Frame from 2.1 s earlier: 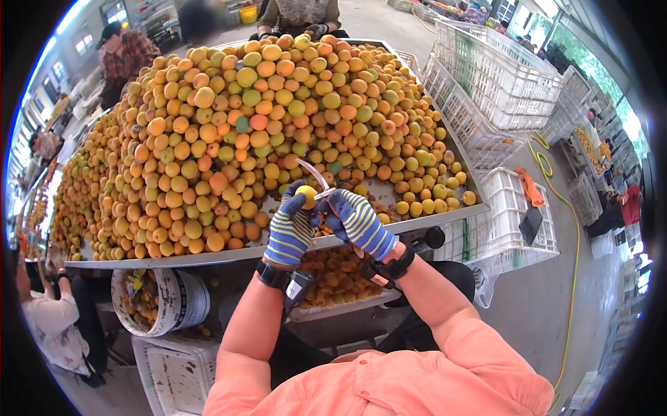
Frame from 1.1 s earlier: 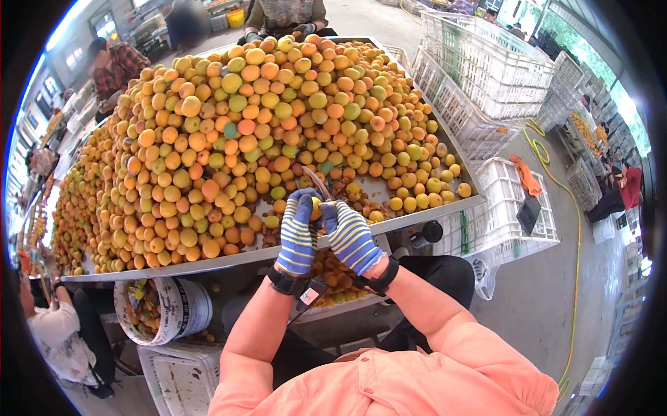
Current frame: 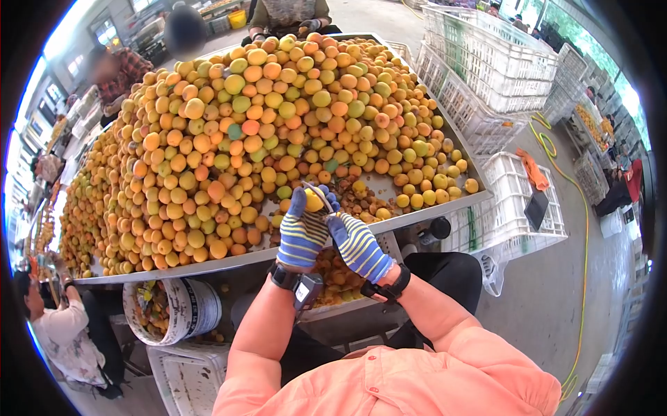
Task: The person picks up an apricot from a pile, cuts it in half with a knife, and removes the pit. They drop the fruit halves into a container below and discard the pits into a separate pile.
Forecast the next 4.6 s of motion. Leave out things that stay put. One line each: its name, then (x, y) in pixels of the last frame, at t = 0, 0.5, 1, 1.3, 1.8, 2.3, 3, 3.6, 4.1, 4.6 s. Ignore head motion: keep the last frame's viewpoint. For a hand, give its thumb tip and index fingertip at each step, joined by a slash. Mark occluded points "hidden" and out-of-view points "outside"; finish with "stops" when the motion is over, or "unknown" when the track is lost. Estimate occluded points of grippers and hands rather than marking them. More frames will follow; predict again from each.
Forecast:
curved knife with red handle: (329, 210) (335, 217) (334, 208) (340, 210) (345, 201) (348, 202) (348, 211) (346, 211) (357, 222) (360, 213)
yellow-orange apricot: (313, 200) (323, 204) (324, 200) (321, 200) (333, 200) (335, 201) (336, 202) (334, 203) (343, 208) (343, 199)
left hand: (296, 191)/(319, 188) (311, 195)/(320, 184) (315, 195)/(334, 189) (324, 199)/(330, 185) (324, 196)/(342, 194) (328, 193)/(344, 195) (325, 190)/(347, 192) (324, 189)/(340, 193) (353, 205)/(356, 199) (345, 198)/(348, 189)
right hand: (330, 220)/(328, 223) (330, 227)/(336, 228) (335, 222)/(342, 220) (340, 223)/(350, 219) (348, 221)/(356, 218) (349, 221)/(355, 220) (346, 222)/(354, 223) (343, 221)/(347, 215) (360, 227)/(363, 253) (359, 225)/(365, 222)

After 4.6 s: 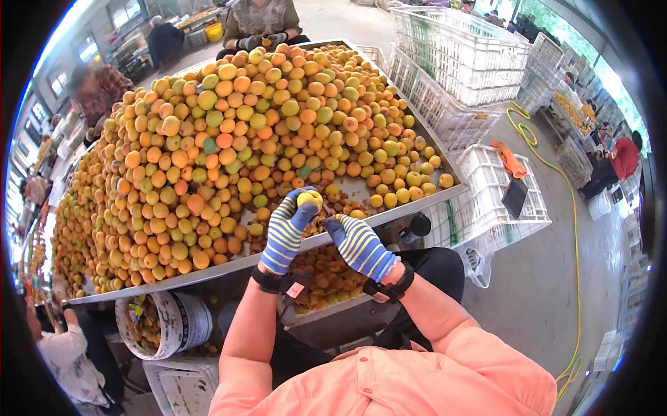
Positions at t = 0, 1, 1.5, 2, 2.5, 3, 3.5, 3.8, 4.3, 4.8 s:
curved knife with red handle: (328, 214) (337, 217) (330, 214) (325, 211) (324, 213) (348, 193) (339, 204) (342, 200) (373, 171) (372, 177)
yellow-orange apricot: (310, 202) (315, 209) (325, 209) (327, 214) (328, 219) (330, 223) (330, 227) (317, 229) (332, 233) (333, 233)
left hand: (310, 201)/(315, 193) (308, 200)/(314, 195) (317, 208)/(314, 201) (311, 208)/(322, 210) (336, 213)/(344, 218) (316, 217)/(330, 232) (325, 230)/(332, 233) (316, 225)/(321, 220) (323, 221)/(336, 222) (317, 211)/(338, 217)
right hand: (327, 226)/(334, 223) (336, 231)/(334, 233) (330, 216)/(335, 210) (328, 223)/(338, 218) (329, 232)/(336, 219) (347, 199)/(340, 213) (334, 217)/(333, 220) (331, 207)/(338, 211) (356, 169)/(350, 190) (351, 172)/(342, 191)

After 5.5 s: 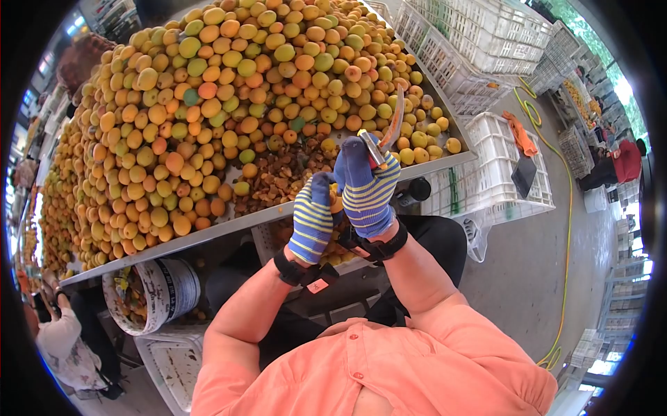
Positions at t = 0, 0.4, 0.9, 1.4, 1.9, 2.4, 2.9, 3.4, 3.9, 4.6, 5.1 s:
curved knife with red handle: (379, 149) (386, 126) (377, 139) (329, 164) (318, 179) (334, 187) (336, 214) (338, 200) (333, 205) (314, 153) (319, 161)
yellow-orange apricot: (335, 199) (332, 194) (324, 191) (311, 174) (314, 193) (317, 213) (320, 234) hidden hidden hidden hidden
left hand: (319, 174)/(339, 181) (313, 172)/(330, 183) (300, 168)/(328, 179) (287, 155)/(311, 163) (314, 174)/(323, 171) (320, 179)/(329, 174) (283, 161)/(277, 149) (226, 176)/(223, 159) (241, 169)/(223, 162) (278, 160)/(301, 152) (292, 163)/(304, 159)
right hand: (346, 140)/(342, 158) (372, 119)/(365, 153) (366, 125)/(361, 157) (317, 187)/(319, 162) (316, 202)/(317, 163) (326, 202)/(323, 171) (327, 236)/(324, 203) (336, 211)/(345, 200) (335, 215)/(341, 206) (315, 167)/(316, 169) (316, 171)/(321, 172)

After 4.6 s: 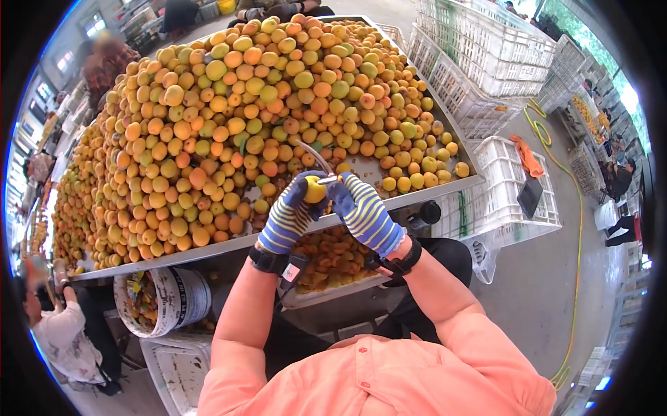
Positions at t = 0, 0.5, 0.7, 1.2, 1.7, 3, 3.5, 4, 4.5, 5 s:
curved knife with red handle: (330, 177) (335, 183) (330, 181) (309, 181) (312, 190) (313, 185) (316, 192) (308, 198) (323, 193) (323, 195)
yellow-green apricot: (313, 189) (317, 195) (314, 192) (285, 176) (297, 181) (295, 180) (303, 186) (298, 189) (303, 184) (309, 187)
left hand: (298, 181)/(318, 175) (310, 185)/(321, 182) (312, 182)/(319, 179) (265, 169)/(287, 163) (283, 172)/(293, 160) (276, 171)/(306, 163) (291, 175)/(304, 168) (302, 175)/(310, 179) (314, 179)/(298, 159) (306, 178)/(315, 169)
right hand: (331, 189)/(331, 191) (331, 193)/(336, 194) (327, 190)/(328, 194) (313, 184)/(305, 203) (311, 201)/(321, 202) (311, 199)/(321, 195) (313, 203)/(325, 199) (308, 202)/(306, 219) (319, 202)/(323, 203) (323, 200)/(325, 218)

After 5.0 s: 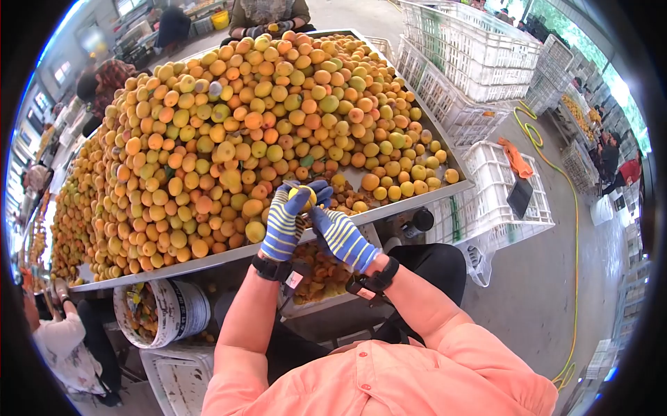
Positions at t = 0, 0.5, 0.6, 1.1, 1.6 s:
curved knife with red handle: (316, 205) (325, 190) (327, 192) (334, 219) (341, 197)
yellow-green apricot: (302, 198) (314, 201) (317, 202) (330, 214) (327, 205)
left hand: (299, 188)/(307, 181) (297, 190)/(321, 195) (300, 191)/(318, 197) (319, 198)/(339, 208) (323, 201)/(323, 206)
right hand: (316, 209)/(318, 226) (314, 200)/(323, 196) (315, 201)/(323, 199) (326, 226)/(335, 203) (328, 207)/(331, 206)

